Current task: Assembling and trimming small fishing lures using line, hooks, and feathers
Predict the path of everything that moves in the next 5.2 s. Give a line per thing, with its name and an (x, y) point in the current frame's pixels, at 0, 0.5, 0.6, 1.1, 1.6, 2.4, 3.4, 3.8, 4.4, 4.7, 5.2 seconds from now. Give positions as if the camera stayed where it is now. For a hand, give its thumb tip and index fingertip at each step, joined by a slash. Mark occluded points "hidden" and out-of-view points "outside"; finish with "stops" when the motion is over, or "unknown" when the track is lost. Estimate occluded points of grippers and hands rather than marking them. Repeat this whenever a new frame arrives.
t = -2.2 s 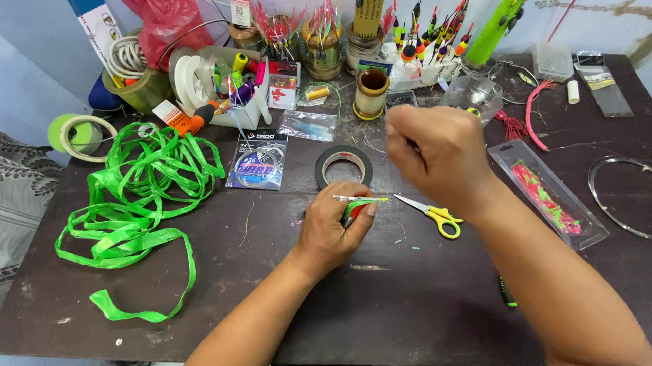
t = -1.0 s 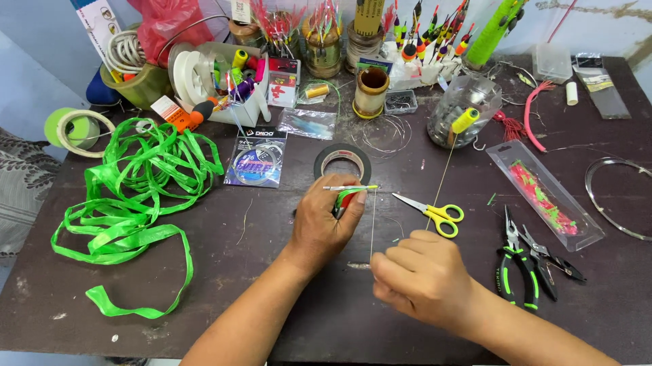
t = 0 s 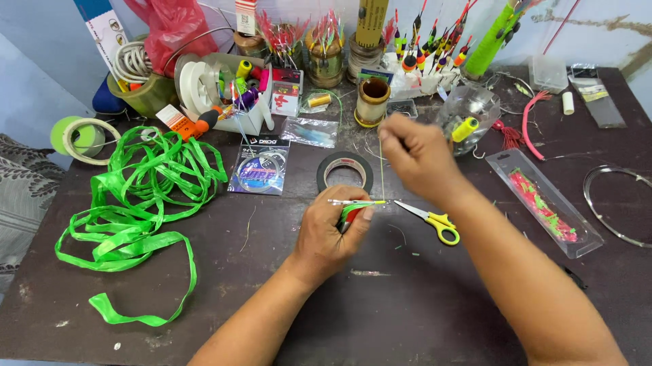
thin yellow thread: (382, 173) (421, 183) (367, 214) (379, 234) (389, 197) (425, 165) (386, 228) (390, 187) (376, 181) (426, 179) (379, 229)
right hand: (383, 135)/(378, 145) (368, 226)/(375, 233) (365, 243)/(379, 248) (381, 290)/(396, 284) (399, 164)/(421, 186) (366, 199)/(372, 203) (390, 271)/(407, 266) (405, 153)/(420, 173) (376, 159)/(376, 170) (377, 218)/(379, 229) (387, 271)/(401, 283)

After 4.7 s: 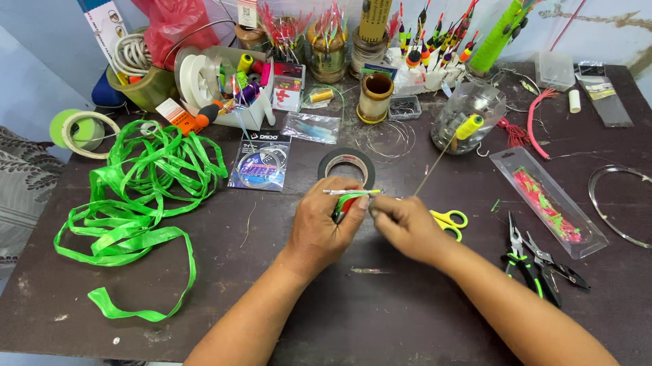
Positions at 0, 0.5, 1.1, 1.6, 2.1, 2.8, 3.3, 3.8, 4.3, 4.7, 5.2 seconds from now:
thin yellow thread: (427, 177) (378, 228) (390, 197) (382, 170) (428, 158) (383, 218) (379, 167) (427, 160) (373, 220) (381, 230) (393, 215)
right hand: (377, 216)/(378, 227) (386, 271)/(400, 283) (401, 201)/(414, 220) (381, 117)/(402, 135) (373, 182)/(374, 192) (388, 254)/(403, 261) (376, 126)/(391, 140) (377, 186)/(369, 196) (380, 259)/(387, 268) (382, 285)/(394, 276) (395, 238)/(409, 232)

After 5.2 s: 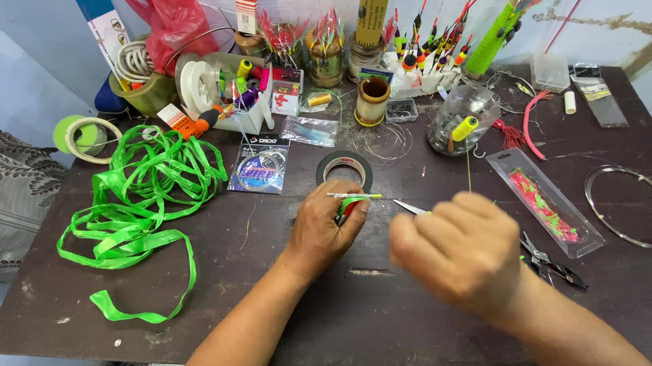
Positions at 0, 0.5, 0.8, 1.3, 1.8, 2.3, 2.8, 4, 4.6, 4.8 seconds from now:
thin yellow thread: (386, 213) (379, 167) (379, 178) (428, 178) (376, 232) (391, 221) (383, 172) (374, 228) (387, 232) (391, 205)
right hand: (388, 235)/(402, 230) (379, 118)/(394, 132) (376, 146)/(377, 153) (373, 234)/(379, 235) (379, 282)/(389, 283) (389, 263)/(406, 245) (391, 123)/(410, 137) (376, 270)/(390, 275) (392, 278)/(407, 268) (394, 227)/(414, 219)

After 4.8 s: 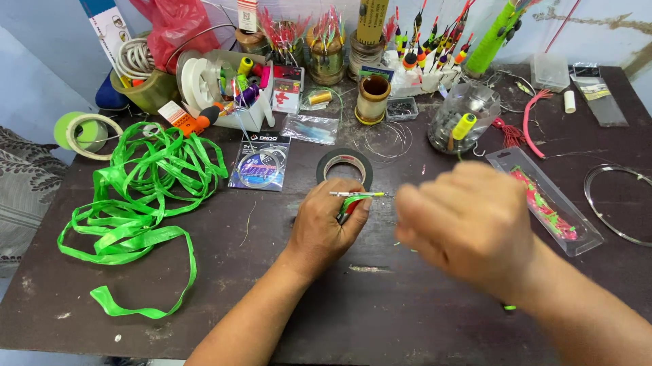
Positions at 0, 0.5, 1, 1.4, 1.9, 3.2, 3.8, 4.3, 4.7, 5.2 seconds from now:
thin yellow thread: (390, 199) (379, 163) (428, 166) (373, 223) (383, 234) (370, 172) (377, 221) (385, 226) (386, 188) (375, 172)
right hand: (393, 220)/(413, 214) (377, 110)/(393, 125) (374, 199)/(371, 207) (376, 261)/(386, 268) (391, 285)/(402, 287) (368, 152)/(367, 164) (381, 260)/(392, 270) (392, 271)/(402, 266) (393, 161)/(405, 179) (373, 140)/(373, 154)

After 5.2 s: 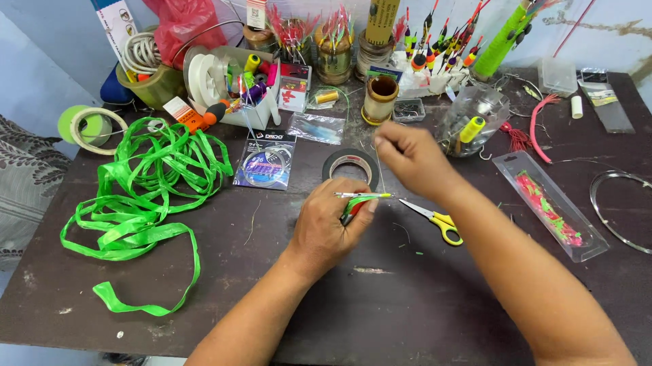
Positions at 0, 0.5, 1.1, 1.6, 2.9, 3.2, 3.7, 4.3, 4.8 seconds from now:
thin yellow thread: (381, 173) (432, 183) (386, 233) (388, 175) (381, 234) (391, 225) (385, 162) (429, 167) (373, 223)
left hand: (377, 201)/(370, 195) (367, 192)/(363, 187) (369, 197)/(365, 191) (374, 205)/(368, 194) (373, 199)/(367, 192) (372, 202)/(367, 193) (377, 205)/(370, 197) (367, 192)/(364, 187) (367, 192)/(365, 189)
right hand: (380, 141)/(379, 155) (368, 233)/(379, 237) (390, 285)/(401, 273) (393, 130)/(410, 151) (383, 286)/(393, 286) (397, 273)/(404, 251) (388, 102)/(405, 122) (371, 193)/(369, 204) (379, 268)/(386, 275)

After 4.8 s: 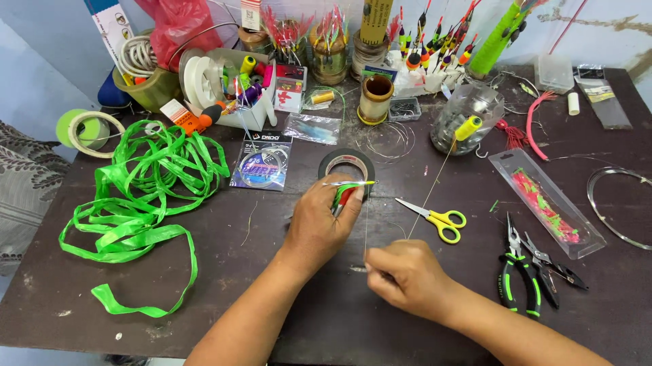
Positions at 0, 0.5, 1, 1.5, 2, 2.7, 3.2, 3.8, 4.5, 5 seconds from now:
green and red feathered fishing lure: (346, 188) (352, 196) (353, 199) (345, 193) (346, 187) (356, 201) (359, 203) (356, 198) stops
thin yellow thread: (367, 222) (383, 221) (385, 157) (429, 155) (373, 221) (394, 196) (387, 165) (440, 178) (398, 205) (387, 164)
left hand: (359, 191)/(358, 188) (364, 199)/(361, 193) (367, 202)/(361, 195) (363, 194)/(359, 188) (359, 191)/(358, 195) (370, 203)/(367, 197) (374, 206)/(370, 199) (371, 199)/(368, 195) (371, 203)/(369, 193) (369, 202)/(361, 171)
right hand: (373, 267)/(379, 274) (393, 258)/(403, 258) (402, 109)/(412, 124) (371, 171)/(371, 180) (382, 258)/(393, 266) (410, 188)/(411, 196) (394, 122)/(398, 138) (387, 224)/(394, 232) (413, 222)/(418, 228) (398, 126)/(396, 138)

